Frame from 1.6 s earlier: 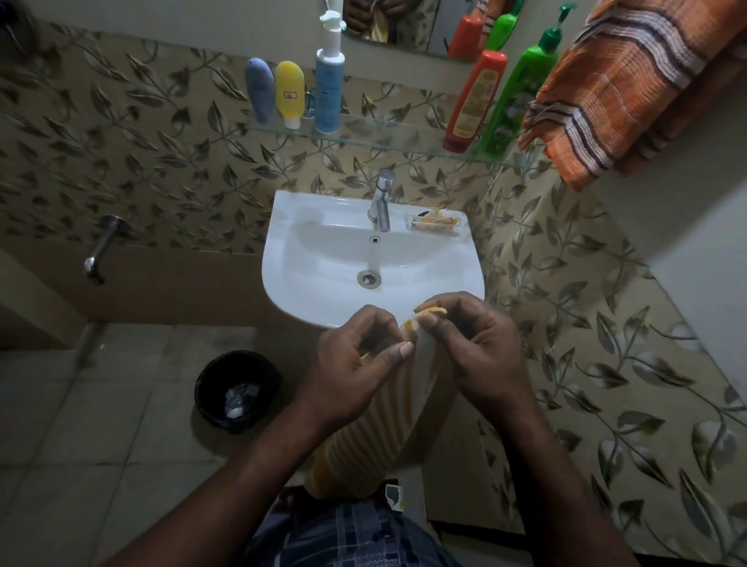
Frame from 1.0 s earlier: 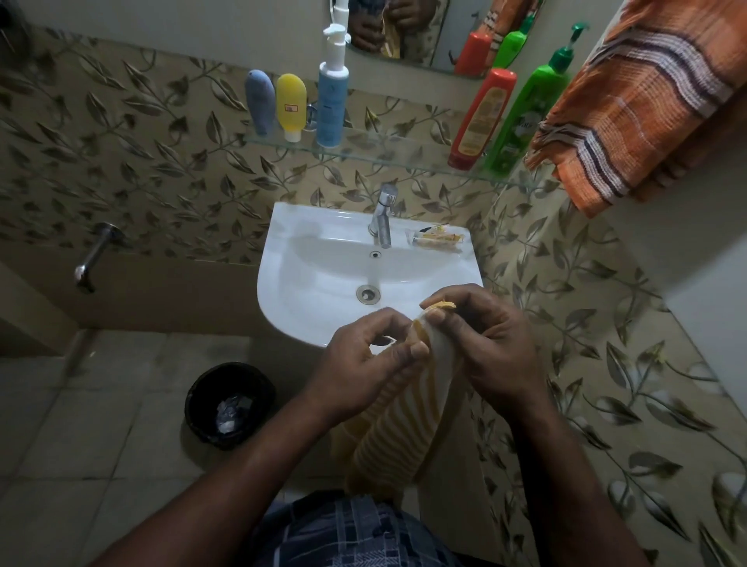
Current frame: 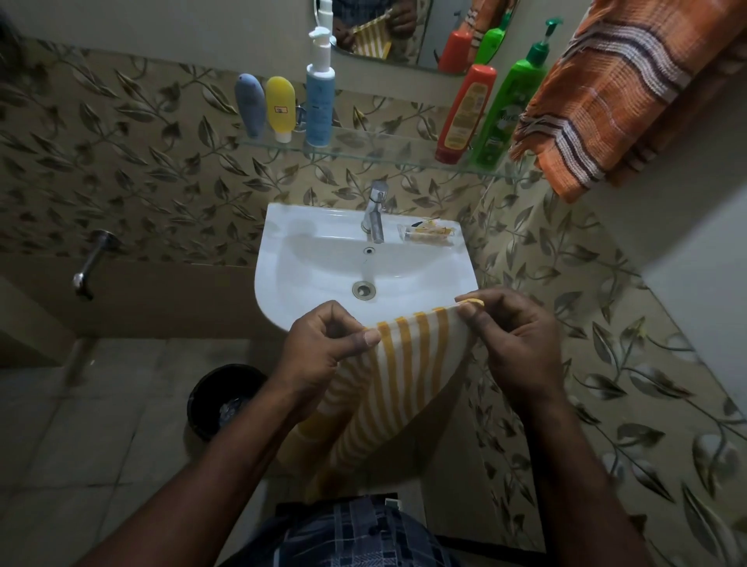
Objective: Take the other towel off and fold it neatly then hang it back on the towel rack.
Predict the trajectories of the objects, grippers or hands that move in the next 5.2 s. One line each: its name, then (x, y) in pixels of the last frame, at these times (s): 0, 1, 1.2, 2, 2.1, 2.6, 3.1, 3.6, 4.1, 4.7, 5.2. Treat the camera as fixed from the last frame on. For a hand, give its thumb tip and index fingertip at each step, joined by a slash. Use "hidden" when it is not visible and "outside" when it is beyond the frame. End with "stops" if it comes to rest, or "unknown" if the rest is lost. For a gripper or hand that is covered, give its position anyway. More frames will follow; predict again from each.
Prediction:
yellow and white striped towel: (376, 397) (381, 446) (384, 443) (413, 417) (416, 415) (426, 405) (425, 398) (424, 399) (393, 435) (404, 435) (425, 419)
left hand: (382, 338)/(362, 335) (398, 368)/(409, 362) (404, 359)/(410, 350) (417, 366)/(403, 361) (410, 364)/(403, 364) (418, 383)/(418, 374) (402, 358)/(400, 351) (405, 354)/(403, 341) (407, 347)/(408, 350) (418, 373)/(412, 363) (418, 365)/(413, 357)
right hand: (464, 307)/(463, 301) (401, 375)/(401, 356) (413, 354)/(426, 356) (510, 306)/(516, 305) (517, 302)/(521, 299) (512, 294)/(516, 292) (514, 291)/(519, 289) (521, 290)/(525, 289) (418, 352)/(415, 327) (454, 330)/(462, 334) (486, 313)/(495, 316)

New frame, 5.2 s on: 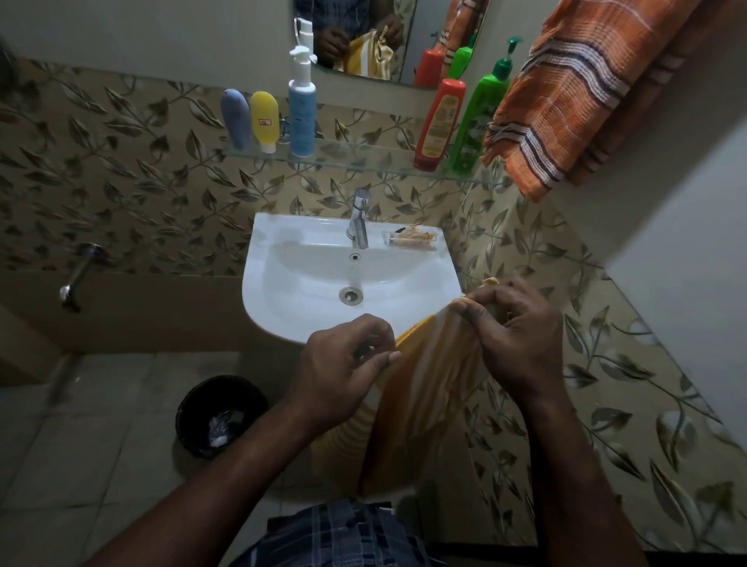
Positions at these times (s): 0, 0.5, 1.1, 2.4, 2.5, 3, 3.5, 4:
yellow and white striped towel: (403, 403) (396, 393) (396, 397) (423, 395) (423, 392) (415, 394) (417, 402) (383, 439)
left hand: (396, 352)/(390, 344) (386, 345)/(373, 344) (371, 332)/(380, 335) (394, 351)/(371, 356) (393, 348)/(371, 355) (375, 329)/(355, 347) (376, 338)/(375, 346) (398, 367)/(404, 361)
right hand: (458, 302)/(466, 305) (460, 299)/(469, 300) (457, 315)/(462, 299) (487, 307)/(496, 310) (489, 306)/(498, 310) (491, 305)/(503, 310) (493, 310)/(501, 317) (399, 375)/(395, 358)

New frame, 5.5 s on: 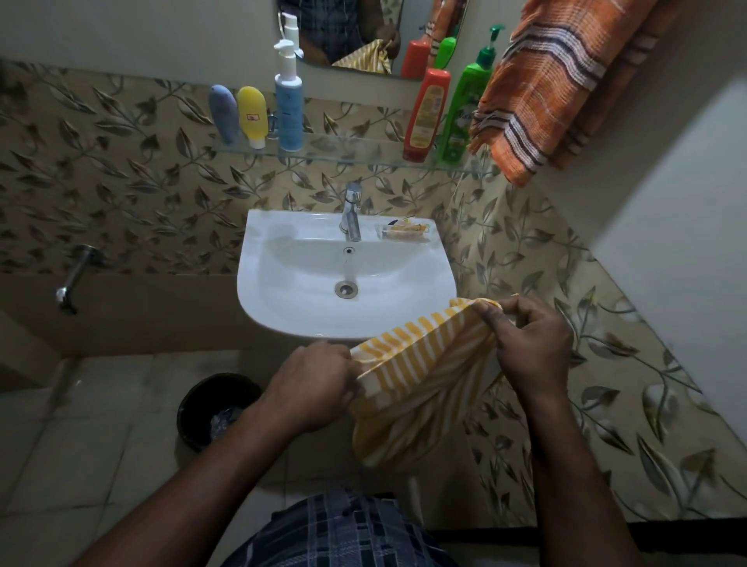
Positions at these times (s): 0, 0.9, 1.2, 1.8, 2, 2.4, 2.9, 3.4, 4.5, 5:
yellow and white striped towel: (418, 380) (402, 387) (403, 387) (380, 403) (370, 422) (373, 437) (383, 435) (375, 423) (377, 408) (358, 427)
left hand: (358, 383)/(351, 378) (332, 327)/(334, 319) (329, 322)/(332, 324) (364, 348)/(384, 343) (376, 375)/(400, 345) (387, 381)/(391, 372) (393, 368)/(391, 361) (398, 351)/(394, 346) (392, 327)/(391, 329) (385, 345)/(387, 347)
right hand: (480, 303)/(492, 315) (485, 319)/(497, 329) (486, 317)/(497, 327) (443, 344)/(435, 325) (422, 354)/(422, 325) (407, 373)/(408, 363) (403, 370)/(401, 359) (406, 356)/(405, 350) (404, 337)/(402, 327) (404, 349)/(401, 344)

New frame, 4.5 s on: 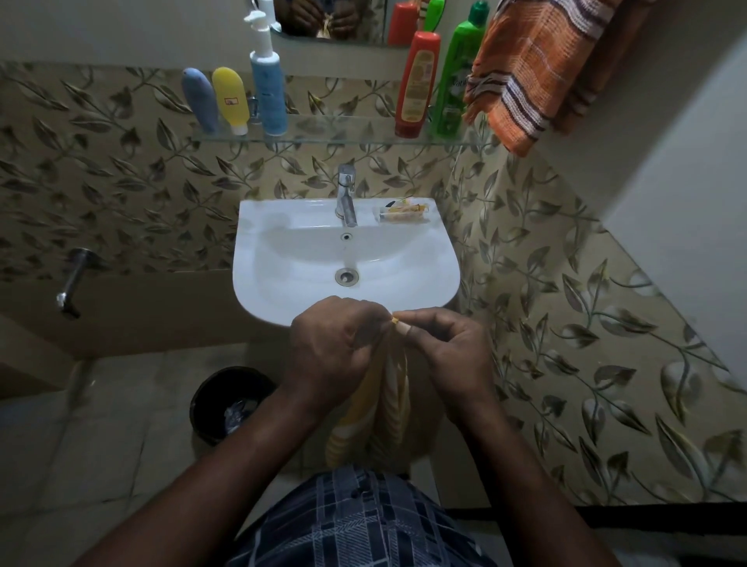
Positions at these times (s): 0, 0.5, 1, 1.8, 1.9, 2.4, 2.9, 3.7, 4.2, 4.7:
yellow and white striped towel: (376, 403) (357, 424) (370, 420) (348, 425) (345, 426) (361, 422) (366, 415) (410, 347) (397, 347) (409, 359)
left hand: (386, 319)/(386, 320) (380, 337)/(383, 339) (369, 337)/(376, 336) (367, 333)/(367, 326) (366, 334)/(367, 329) (365, 326)/(354, 325) (398, 334)/(375, 319) (304, 350)/(311, 344) (298, 301)/(299, 304) (309, 313)/(308, 318)
right hand: (402, 327)/(399, 316) (402, 339)/(398, 334) (399, 336)/(394, 332) (389, 336)/(392, 324) (394, 336)/(394, 325) (381, 341)/(384, 321) (401, 319)/(404, 308) (507, 270)/(514, 256) (507, 280)/(514, 266) (518, 279)/(525, 267)

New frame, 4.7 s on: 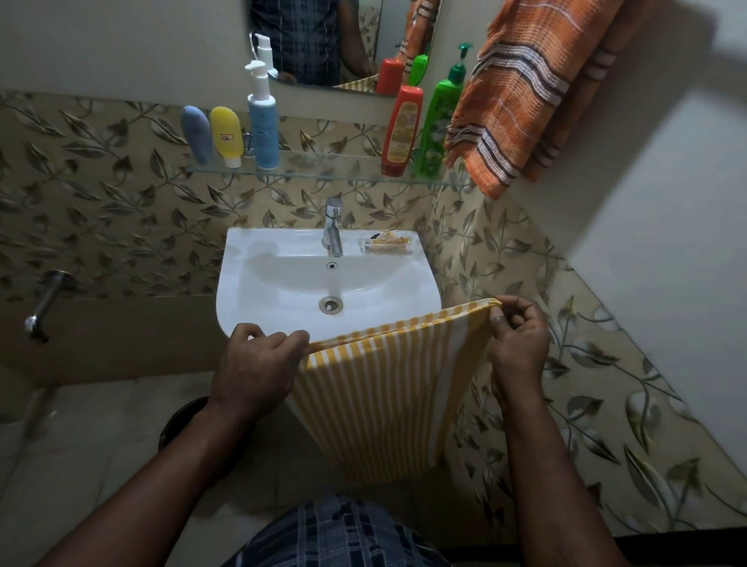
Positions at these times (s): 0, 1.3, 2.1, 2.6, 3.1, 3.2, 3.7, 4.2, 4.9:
yellow and white striped towel: (391, 388) (392, 379) (383, 375) (376, 371) (378, 365) (376, 366) (376, 364) (369, 360) (363, 377)
left hand: (294, 341)/(293, 346) (311, 346)/(305, 348) (301, 337)/(290, 337) (280, 318)/(268, 323) (287, 311)/(285, 307) (287, 308)/(286, 301) (273, 286)/(280, 291) (278, 278)/(274, 288) (293, 273)/(289, 295)
right hand: (494, 311)/(500, 300) (495, 305)/(501, 294) (496, 309)/(500, 297) (498, 304)/(504, 290) (514, 306)/(521, 293) (513, 307)/(520, 294) (516, 299)/(522, 286) (518, 304)/(519, 294) (480, 313)/(482, 310)

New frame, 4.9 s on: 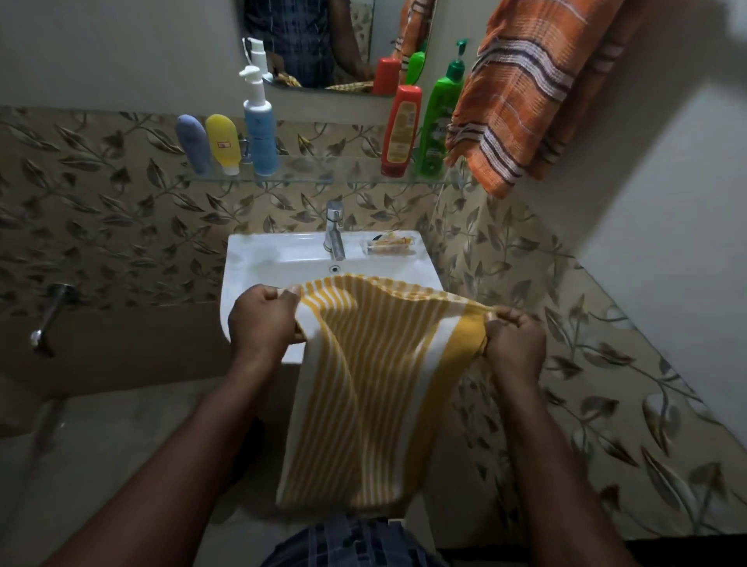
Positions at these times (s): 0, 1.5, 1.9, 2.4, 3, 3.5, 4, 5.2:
yellow and white striped towel: (371, 386) (388, 402) (387, 410) (386, 384) (364, 390) (358, 390) (364, 382) (386, 355)
left hand: (297, 283)/(293, 305) (384, 324)/(394, 325) (381, 320)/(397, 326) (373, 316)/(378, 314) (363, 320)/(367, 316) (354, 321)/(360, 313) (313, 297)/(317, 297) (372, 299)/(382, 290)
right hand: (488, 316)/(490, 312) (401, 331)/(404, 321) (400, 337)/(400, 327) (425, 327)/(417, 318) (437, 321)/(435, 314) (437, 341)/(424, 329) (418, 359)/(440, 338) (455, 287)/(440, 291)

